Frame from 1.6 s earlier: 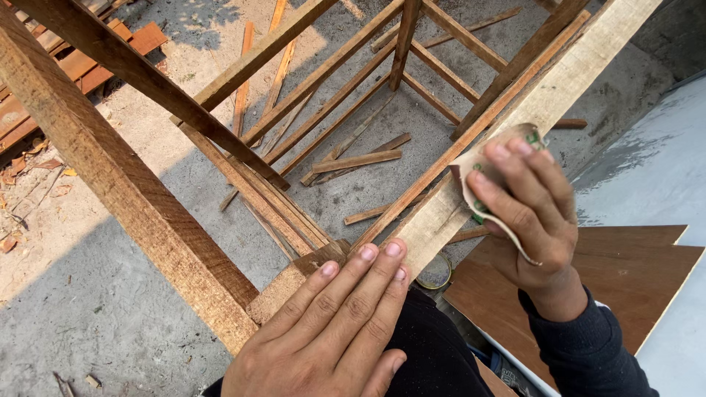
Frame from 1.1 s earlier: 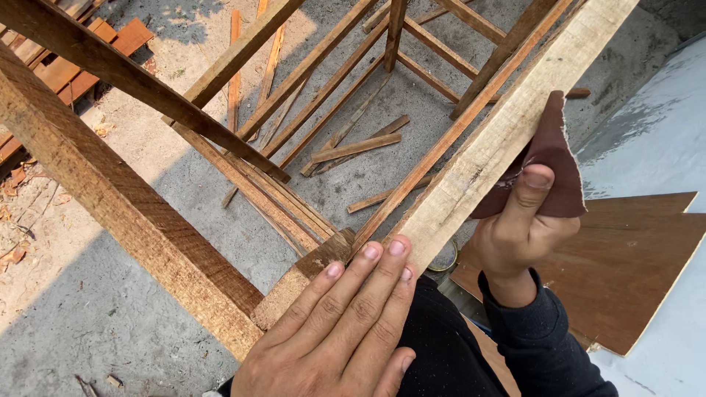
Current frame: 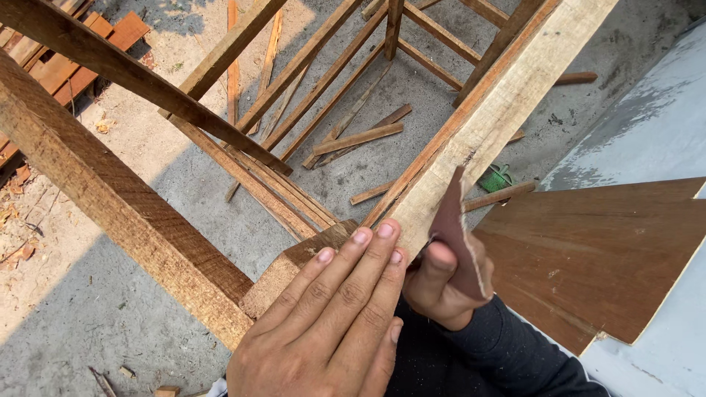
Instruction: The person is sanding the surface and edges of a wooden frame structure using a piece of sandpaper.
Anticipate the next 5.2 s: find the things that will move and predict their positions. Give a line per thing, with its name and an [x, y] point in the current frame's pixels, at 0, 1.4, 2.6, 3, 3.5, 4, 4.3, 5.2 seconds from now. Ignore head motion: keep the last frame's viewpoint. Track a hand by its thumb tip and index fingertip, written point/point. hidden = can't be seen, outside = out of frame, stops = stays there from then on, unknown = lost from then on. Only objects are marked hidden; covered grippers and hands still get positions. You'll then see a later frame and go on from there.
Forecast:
brown sandpaper with green-printed backing: [458, 237] [499, 213] outside [403, 362] [344, 392] outside [372, 351] [329, 387]
left hand: [393, 320]/[393, 260] [345, 341]/[373, 280] outside/[283, 328] [231, 396]/[281, 326] [222, 392]/[278, 321] outside/[281, 346] outside/[262, 343] outside/[280, 347]
right hand: [447, 245]/[455, 178] [483, 226]/[480, 176] outside [375, 377]/[376, 367] outside outside [341, 388]/[347, 374] outside/[320, 391]

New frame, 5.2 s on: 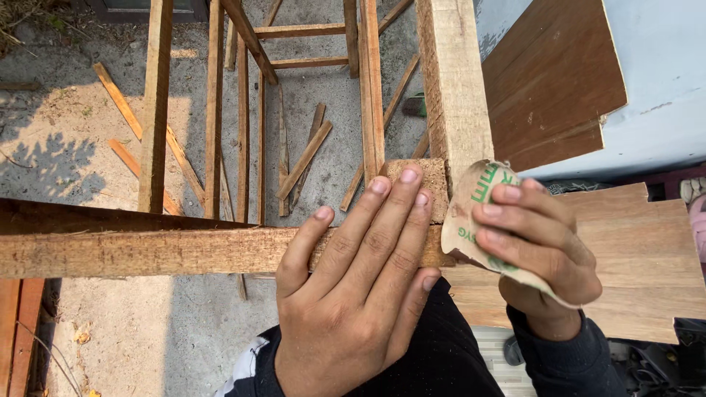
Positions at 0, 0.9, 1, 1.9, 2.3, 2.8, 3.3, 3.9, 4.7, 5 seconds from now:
brown sandpaper with green-printed backing: [485, 221] [520, 211] [529, 236] [517, 265] [501, 281] [493, 257] [523, 259] [463, 280] [502, 296] [524, 303]
left hand: [436, 264]/[425, 199] [439, 299]/[429, 241] [445, 298]/[431, 240] [451, 313]/[427, 252] [445, 313]/[427, 251] [440, 308]/[438, 235] [445, 347]/[422, 261] [417, 333]/[391, 268] [431, 348]/[403, 279] [444, 363]/[410, 290]
right hand: [477, 243]/[481, 234] [534, 234]/[501, 210] [536, 243]/[505, 219] [527, 279]/[503, 255] [528, 289]/[497, 276] [530, 309]/[492, 284] [487, 326]/[493, 274] [437, 330]/[424, 289] [489, 328]/[468, 301] [499, 342]/[490, 314]

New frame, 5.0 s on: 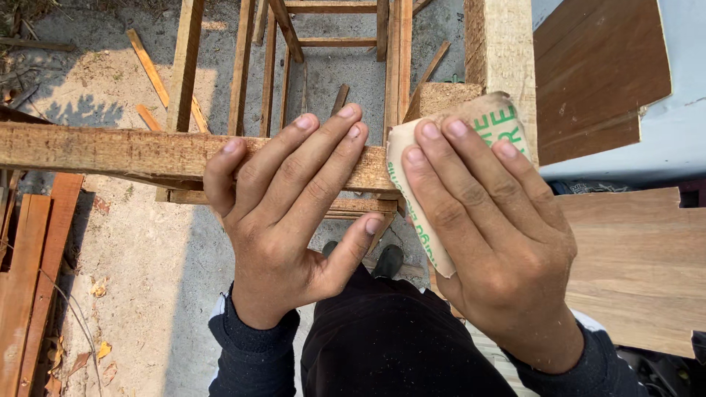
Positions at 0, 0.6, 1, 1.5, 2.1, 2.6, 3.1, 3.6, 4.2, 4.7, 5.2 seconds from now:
brown sandpaper with green-printed backing: [455, 160] [451, 147] [464, 135] [419, 168] [472, 169] [399, 164] [428, 156] [474, 130] [425, 162] [433, 161] [384, 168]
left hand: [384, 211]/[359, 140] [368, 202]/[351, 147] [377, 241]/[348, 140] [371, 218]/[345, 135] [354, 212]/[331, 149] [351, 211]/[332, 151] [351, 208]/[336, 152] [362, 221]/[339, 133] [366, 222]/[347, 141] [345, 236]/[317, 136] [335, 207]/[325, 137]
right hand: [435, 205]/[424, 164] [429, 187]/[423, 134] [425, 179]/[430, 127] [396, 219]/[387, 161] [424, 201]/[431, 151] [375, 202]/[359, 154] [412, 188]/[396, 145] [435, 161]/[441, 108] [391, 189]/[392, 144] [409, 200]/[405, 146] [364, 202]/[352, 152]

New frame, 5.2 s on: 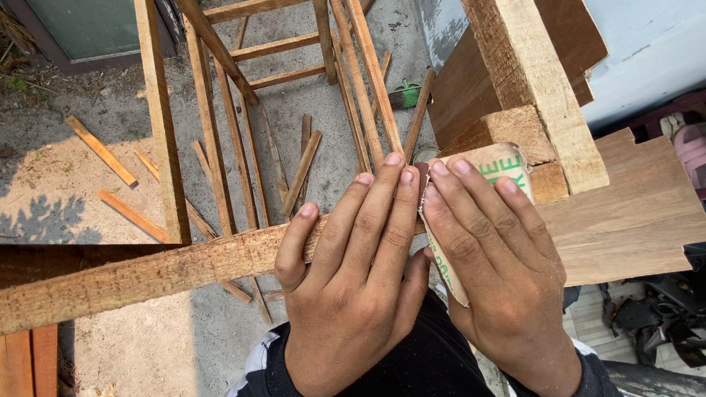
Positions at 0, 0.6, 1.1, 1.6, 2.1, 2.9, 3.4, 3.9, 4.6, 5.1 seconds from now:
brown sandpaper with green-printed backing: [474, 198] [526, 167] [465, 190] [476, 182] [498, 175] [545, 158] [513, 169] [473, 194] [487, 187] [486, 180]
left hand: [424, 245]/[411, 180] [426, 243]/[407, 186] [416, 238]/[402, 181] [421, 241]/[406, 184] [422, 240]/[408, 182] [419, 239]/[409, 185] [416, 239]/[407, 193] [420, 236]/[406, 194] [422, 232]/[411, 196] [418, 228]/[413, 198]
right hand: [454, 234]/[440, 189] [494, 217]/[498, 163] [428, 247]/[424, 191] [458, 228]/[437, 187] [455, 230]/[460, 208] [501, 215]/[524, 173] [490, 216]/[487, 186] [463, 235]/[453, 210] [472, 222]/[462, 202] [467, 224]/[460, 194]

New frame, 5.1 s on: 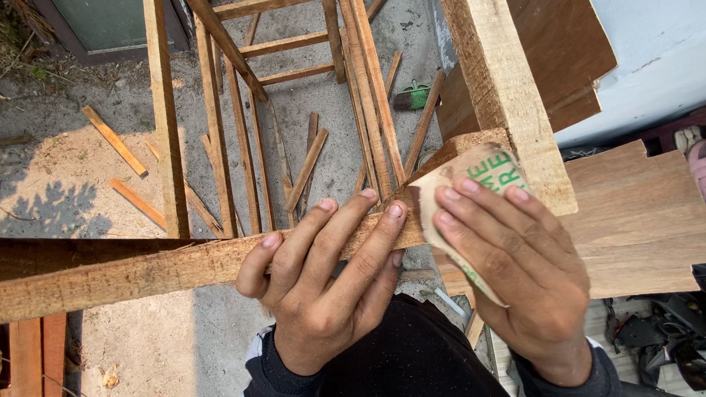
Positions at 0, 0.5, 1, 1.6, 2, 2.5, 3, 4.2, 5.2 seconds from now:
brown sandpaper with green-printed backing: [470, 201] [504, 183] [490, 189] [512, 177] [506, 186] [464, 196] [500, 175] [473, 260] [352, 270]
left hand: [401, 246]/[395, 216] [394, 246]/[390, 214] [397, 257]/[391, 204] [398, 246]/[398, 200] [396, 246]/[395, 202] [396, 247]/[390, 200] [389, 248]/[382, 202] [324, 320]/[308, 262] [315, 339]/[288, 274]
right hand: [450, 244]/[442, 215] [478, 230]/[472, 197] [461, 231]/[459, 205] [486, 212]/[486, 185] [470, 227]/[465, 198] [445, 242]/[437, 216] [488, 214]/[480, 185] [440, 278]/[432, 259] [342, 315]/[330, 285]

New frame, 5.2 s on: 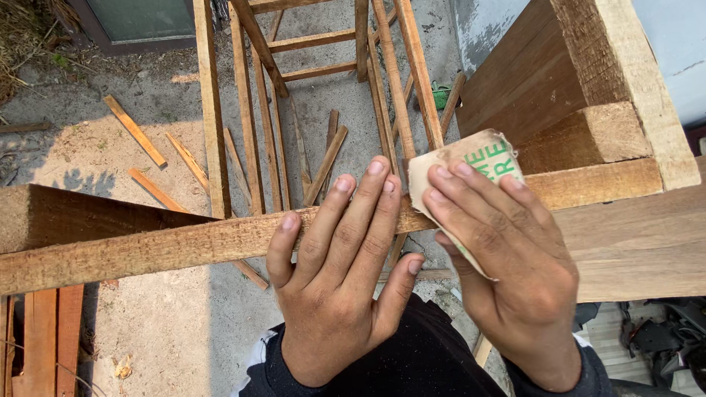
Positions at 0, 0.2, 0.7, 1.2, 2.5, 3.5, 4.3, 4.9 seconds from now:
brown sandpaper with green-printed backing: [463, 179] [525, 172] [459, 189] [462, 186] [495, 166] [466, 160] [503, 158] [554, 140]
left hand: [422, 253]/[395, 188] [423, 253]/[395, 187] [423, 257]/[397, 191] [409, 248]/[402, 190] [395, 222]/[378, 185] [423, 215]/[411, 174] [428, 214]/[427, 186] [431, 209]/[432, 190]
right hand: [449, 227]/[441, 194] [485, 204]/[484, 171] [429, 234]/[426, 203] [443, 228]/[440, 201] [468, 206]/[460, 178] [458, 205]/[451, 179] [499, 191]/[494, 175] [507, 180]/[509, 160]

